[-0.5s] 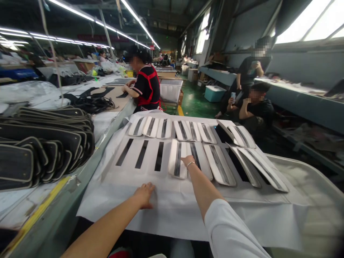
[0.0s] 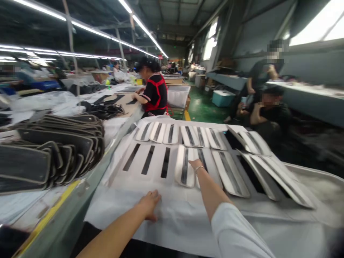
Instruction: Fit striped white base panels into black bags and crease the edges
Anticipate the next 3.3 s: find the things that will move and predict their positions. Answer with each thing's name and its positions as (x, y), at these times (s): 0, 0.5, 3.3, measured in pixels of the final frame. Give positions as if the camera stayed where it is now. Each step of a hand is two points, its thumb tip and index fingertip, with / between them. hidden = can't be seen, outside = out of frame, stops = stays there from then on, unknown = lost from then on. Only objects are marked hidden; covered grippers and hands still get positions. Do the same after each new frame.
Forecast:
striped white panel with black fabric: (185, 166) hidden (118, 178)
left hand: (156, 223)/(161, 196) (156, 223)/(161, 196) (109, 184)/(113, 174)

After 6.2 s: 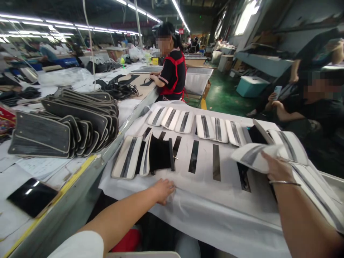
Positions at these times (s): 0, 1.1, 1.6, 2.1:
striped white panel with black fabric: (223, 156) (164, 153) (164, 151) (165, 158)
striped white panel with black fabric: (289, 186) (289, 186) (289, 186) (304, 189)
left hand: (164, 205)/(175, 188) (163, 195)/(158, 192) (161, 177)/(169, 175) (172, 198)/(185, 197)

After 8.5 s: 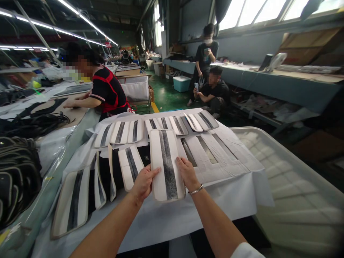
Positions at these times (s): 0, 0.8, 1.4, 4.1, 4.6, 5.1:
striped white panel with black fabric: (167, 164) (156, 167) stops
striped white panel with black fabric: (193, 123) (193, 123) (193, 123) (193, 123) (194, 120) (193, 113)
left hand: (161, 169)/(162, 164) (143, 194)/(144, 183) (157, 199)/(158, 186) unknown
right hand: (176, 159)/(176, 166) (159, 161)/(163, 162) (165, 161)/(168, 163) (208, 135)/(207, 137) (197, 123)/(196, 125) (201, 122)/(203, 123)

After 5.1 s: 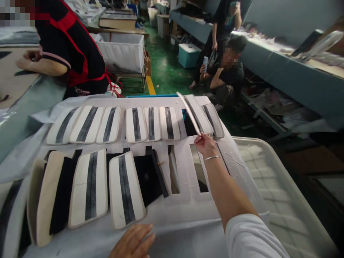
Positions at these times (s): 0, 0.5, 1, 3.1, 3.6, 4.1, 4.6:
striped white panel with black fabric: (190, 115) (192, 112) hidden (158, 184) stops
striped white panel with black fabric: (211, 120) (211, 120) (211, 120) (209, 126) (216, 119) (206, 115) (220, 110)
right hand: (197, 132)/(200, 135) (197, 123)/(200, 125) unknown

